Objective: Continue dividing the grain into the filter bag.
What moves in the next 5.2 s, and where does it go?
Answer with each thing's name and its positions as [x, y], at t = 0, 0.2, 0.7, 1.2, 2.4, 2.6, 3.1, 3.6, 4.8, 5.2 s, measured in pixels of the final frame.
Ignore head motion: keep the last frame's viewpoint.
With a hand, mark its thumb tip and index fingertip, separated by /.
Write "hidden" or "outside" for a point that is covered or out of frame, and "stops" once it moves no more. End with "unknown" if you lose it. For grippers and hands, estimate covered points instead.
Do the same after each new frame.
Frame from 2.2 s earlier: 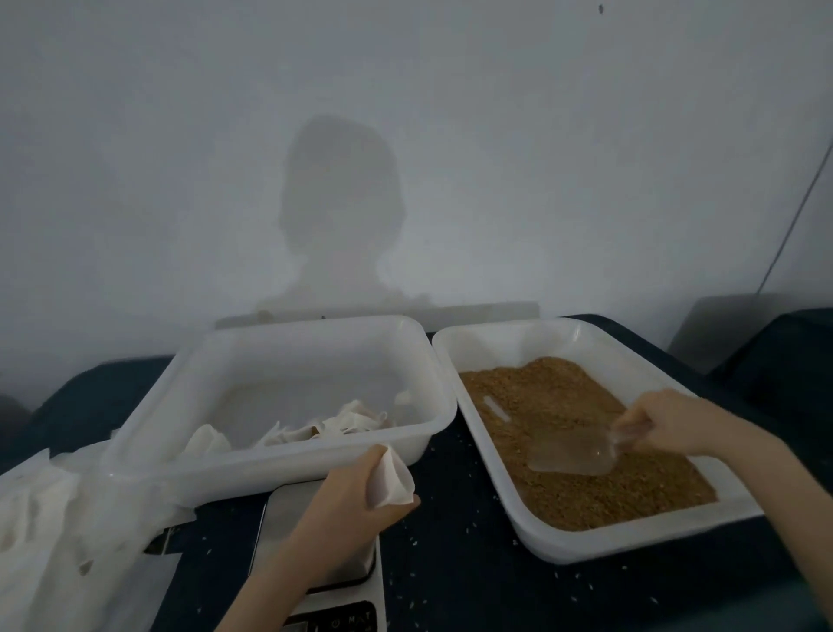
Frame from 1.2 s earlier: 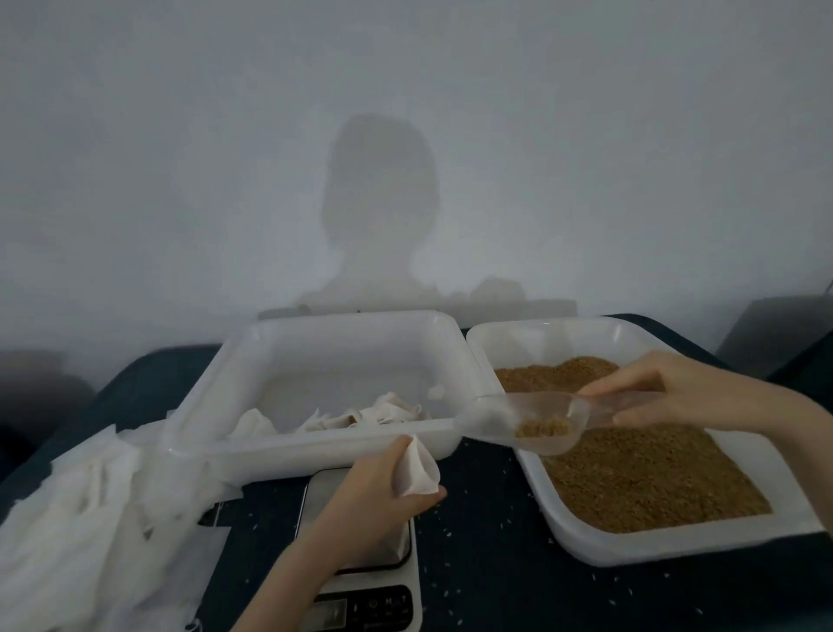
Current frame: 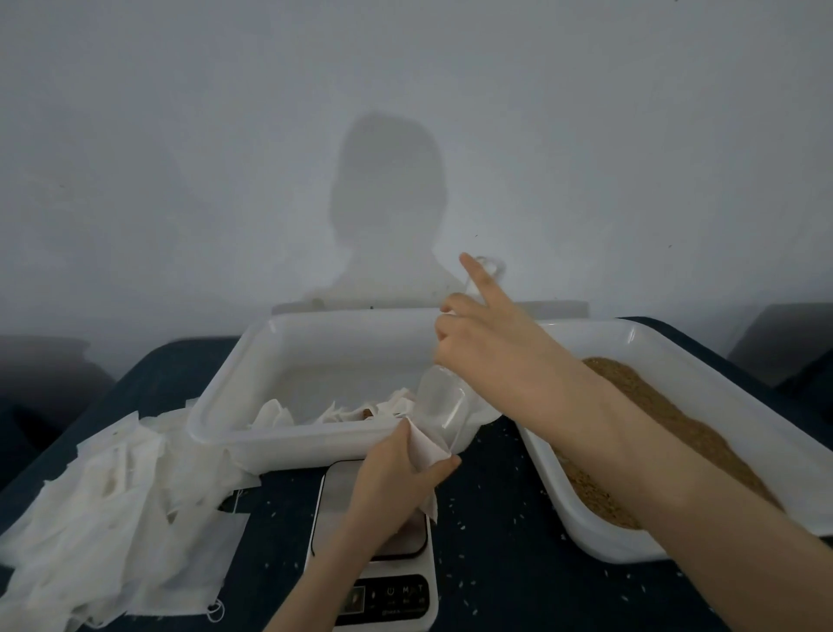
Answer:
clear plastic scoop: [449, 391] [453, 390] [504, 392] [568, 434] [560, 458] stops
white drawstring filter bag: [427, 456] [421, 455] [407, 452] [380, 481] [357, 495] [357, 495] [357, 495] [343, 495] [323, 413] [311, 411]
left hand: [458, 461]/[421, 456] [453, 460]/[415, 450] [425, 450]/[404, 451] [384, 462]/[382, 463] [266, 475]/[295, 484] [276, 474]/[303, 486] [278, 474]/[304, 486] [278, 474]/[306, 489] [281, 481]/[305, 494] [281, 483]/[302, 498]
right hand: [477, 318]/[457, 343] [497, 337]/[465, 351] [556, 414]/[535, 385] [603, 441]/[597, 444] [454, 458]/[444, 461] [456, 458]/[448, 459] [454, 459]/[445, 459] [320, 520]/[324, 471] [341, 410]/[334, 412] [314, 402]/[310, 410]

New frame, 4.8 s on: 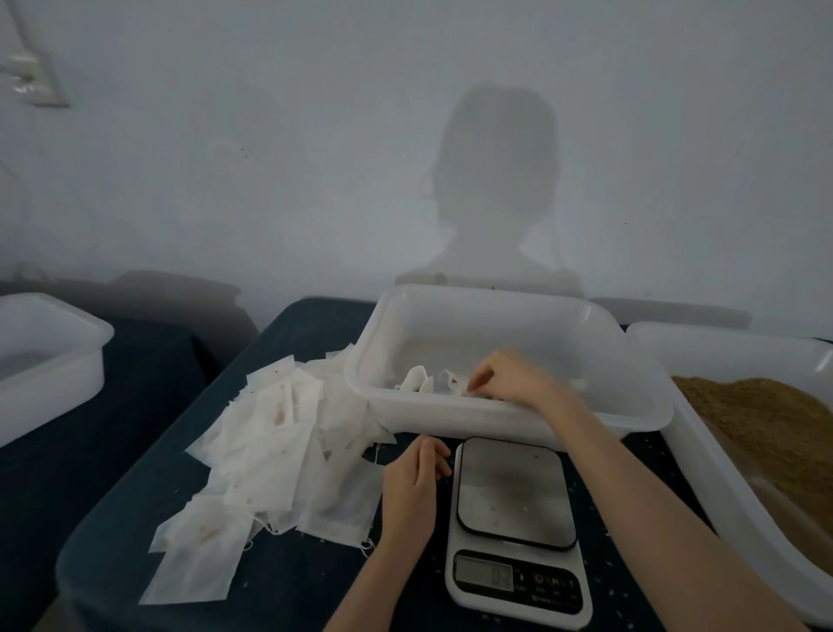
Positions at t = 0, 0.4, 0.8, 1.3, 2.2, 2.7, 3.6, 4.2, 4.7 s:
white drawstring filter bag: [344, 504] [344, 504] [353, 489] [397, 439] [415, 456] [426, 454] [447, 445] [473, 452] [521, 457]
left hand: [426, 444]/[450, 462] [428, 446]/[448, 465] [381, 502]/[371, 499] [395, 450]/[403, 449] [417, 415]/[422, 416] [442, 425]/[434, 439] [426, 428]/[422, 437] [459, 418]/[459, 387] [547, 525]/[533, 400]
right hand: [477, 386]/[468, 388] [464, 374]/[457, 381] [458, 457]/[448, 462] [430, 466]/[418, 460] [424, 436]/[415, 463] [435, 446]/[427, 469] [454, 435]/[465, 442] [474, 440]/[499, 478] [526, 443]/[523, 443]

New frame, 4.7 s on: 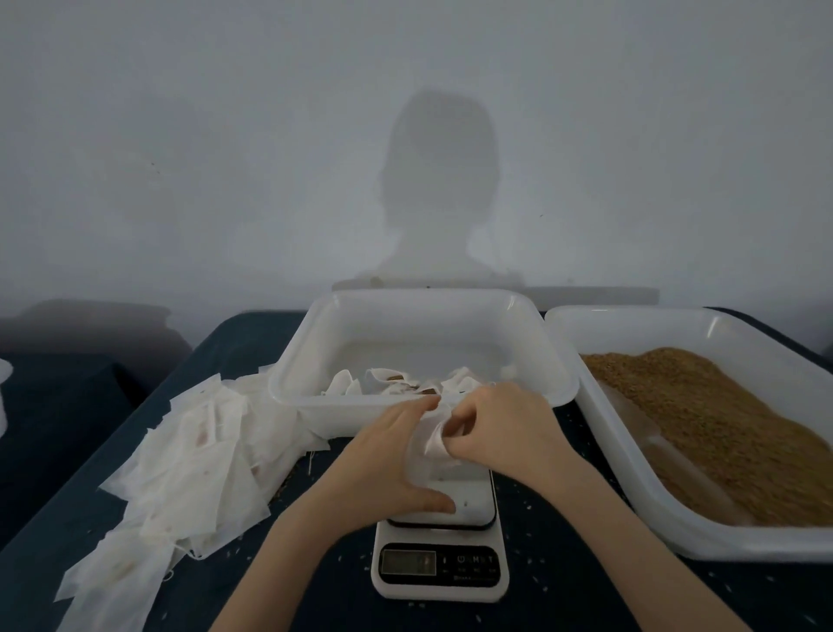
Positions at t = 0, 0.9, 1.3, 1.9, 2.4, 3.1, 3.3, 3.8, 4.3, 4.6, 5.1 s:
clear plastic scoop: [649, 440] [647, 431] [677, 425] [647, 385] [622, 353] [554, 388] [553, 402] [543, 414] [537, 379] [535, 378] [536, 357]
white drawstring filter bag: [431, 446] [550, 413] [547, 420] [542, 422] [522, 400] [447, 394] [459, 404] [466, 430] [481, 427] [480, 425] [501, 425]
left hand: [458, 506]/[443, 390] [549, 429]/[533, 419] [547, 435]/[533, 404] [541, 441]/[530, 422] [525, 426]/[506, 415] [446, 415]/[427, 400] [460, 425]/[445, 401] [497, 450]/[483, 411] [511, 434]/[485, 422] [513, 434]/[489, 420] [533, 431]/[501, 425]
right hand: [437, 432]/[437, 432] [655, 467]/[681, 470] [710, 432]/[730, 444] [664, 389]/[676, 409] [666, 385]/[647, 362] [628, 407]/[586, 380] [630, 412]/[585, 390] [613, 416]/[578, 401] [572, 328]/[545, 303] [573, 331]/[546, 303] [566, 290]/[532, 288]

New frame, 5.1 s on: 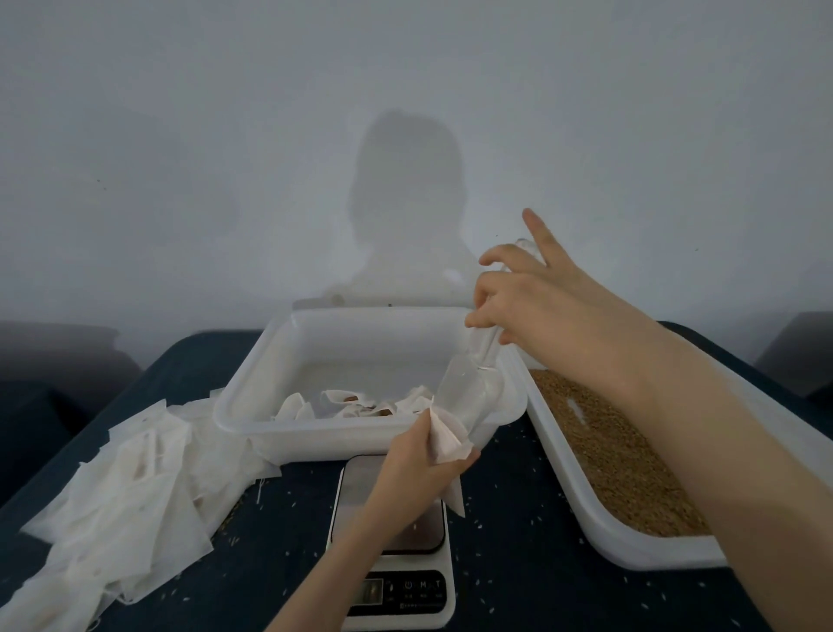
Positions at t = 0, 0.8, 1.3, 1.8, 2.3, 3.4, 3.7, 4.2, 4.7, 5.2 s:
clear plastic scoop: [471, 381] [532, 394] [633, 446] [630, 482] [608, 397] [507, 428] [497, 412] [479, 385] [511, 397] [599, 432]
white drawstring filter bag: [448, 446] [439, 438] [457, 453] [453, 457] [452, 458] [450, 467] [458, 465] [457, 446] [438, 437] [425, 463]
left hand: [477, 451]/[449, 446] [467, 448]/[452, 426] [488, 465]/[469, 444] [485, 468]/[468, 449] [485, 471]/[466, 450] [479, 486]/[448, 451] [488, 476]/[451, 452] [487, 452]/[449, 438] [450, 426]/[439, 432] [429, 448]/[429, 443]
right hand: [503, 314]/[472, 311] [611, 374]/[586, 347] [685, 435]/[674, 418] [690, 454]/[652, 444] [677, 419]/[651, 387] [573, 402]/[541, 384] [547, 357]/[503, 347] [536, 309]/[480, 313] [584, 392]/[556, 366] [629, 461]/[641, 460]

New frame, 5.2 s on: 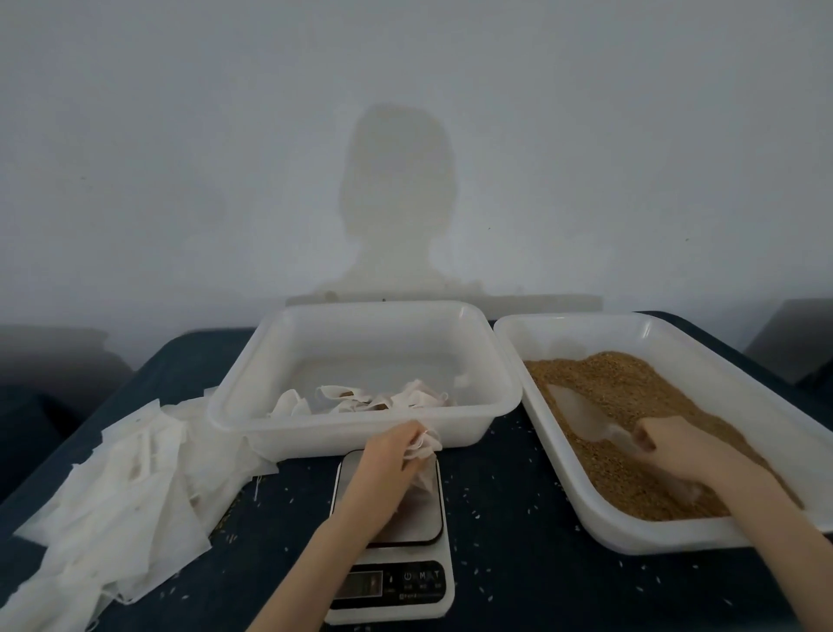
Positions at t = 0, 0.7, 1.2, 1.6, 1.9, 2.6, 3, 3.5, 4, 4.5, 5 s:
white drawstring filter bag: [422, 456] [386, 472] [383, 474] [383, 474] [383, 474] [367, 481] [355, 366] [376, 399] [378, 392] stops
white drawstring filter bag: hidden [126, 524] [126, 524] [126, 524] [126, 524] [126, 524] [126, 524] [126, 524] [126, 524] [137, 511] [279, 441]
left hand: [426, 441]/[425, 436] [368, 469]/[369, 446] [304, 455]/[327, 466] [293, 459]/[318, 467] [301, 457]/[324, 469] [305, 461]/[325, 474] [312, 459]/[331, 477] [317, 459]/[334, 477] [294, 456]/[308, 473] [153, 523]/[154, 483] [265, 427]/[280, 408]
right hand: [623, 449]/[635, 447] [453, 445]/[455, 467] [465, 452]/[462, 474] [464, 455]/[462, 476] [461, 458]/[457, 477] [358, 454]/[369, 464] [355, 331]/[361, 350] [374, 391]/[383, 404] [321, 423]/[310, 428] [424, 471]/[404, 467] [428, 461]/[411, 454]

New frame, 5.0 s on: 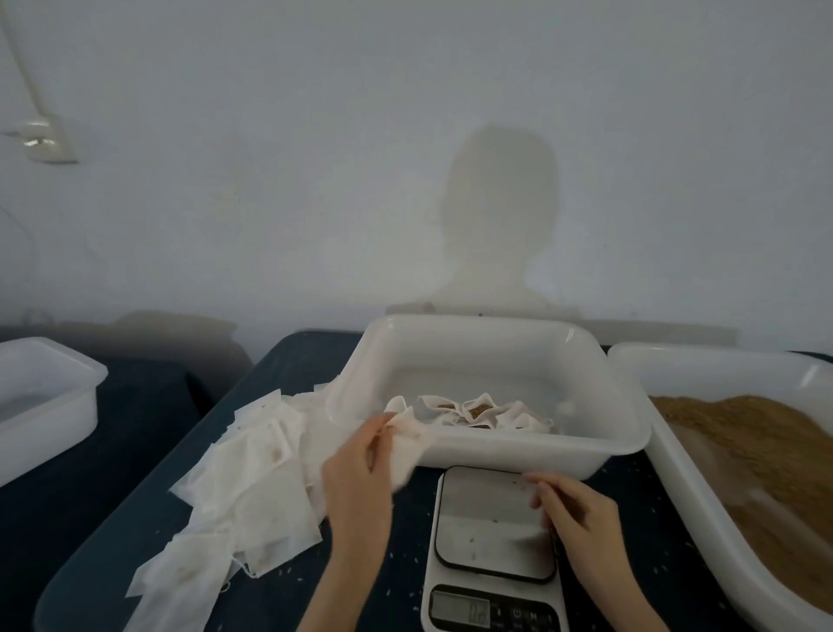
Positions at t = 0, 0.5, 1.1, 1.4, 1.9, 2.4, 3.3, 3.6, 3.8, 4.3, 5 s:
clear plastic scoop: [731, 480] [731, 480] [731, 480] [731, 480] [731, 480] [731, 480] [792, 502] [824, 548] [807, 562] [791, 502] [801, 496]
white drawstring filter bag: [401, 447] [496, 492] [495, 507] [497, 509] [512, 503] [532, 489] [625, 477] [632, 481] [633, 484] [627, 486] [628, 491]
left hand: [383, 430]/[398, 414] [485, 458]/[488, 447] [490, 458]/[506, 470] [495, 466]/[507, 459] [546, 570]/[524, 453] [532, 508]/[524, 477] [610, 496]/[610, 484] [621, 503]/[618, 485] [619, 502]/[618, 482] [613, 505]/[604, 496] [618, 511]/[603, 503]
right hand: [538, 491]/[523, 480] [528, 456]/[505, 467] [509, 480]/[495, 479] [509, 492]/[514, 491] [519, 484]/[534, 511] [578, 463]/[564, 459] outside outside outside outside outside

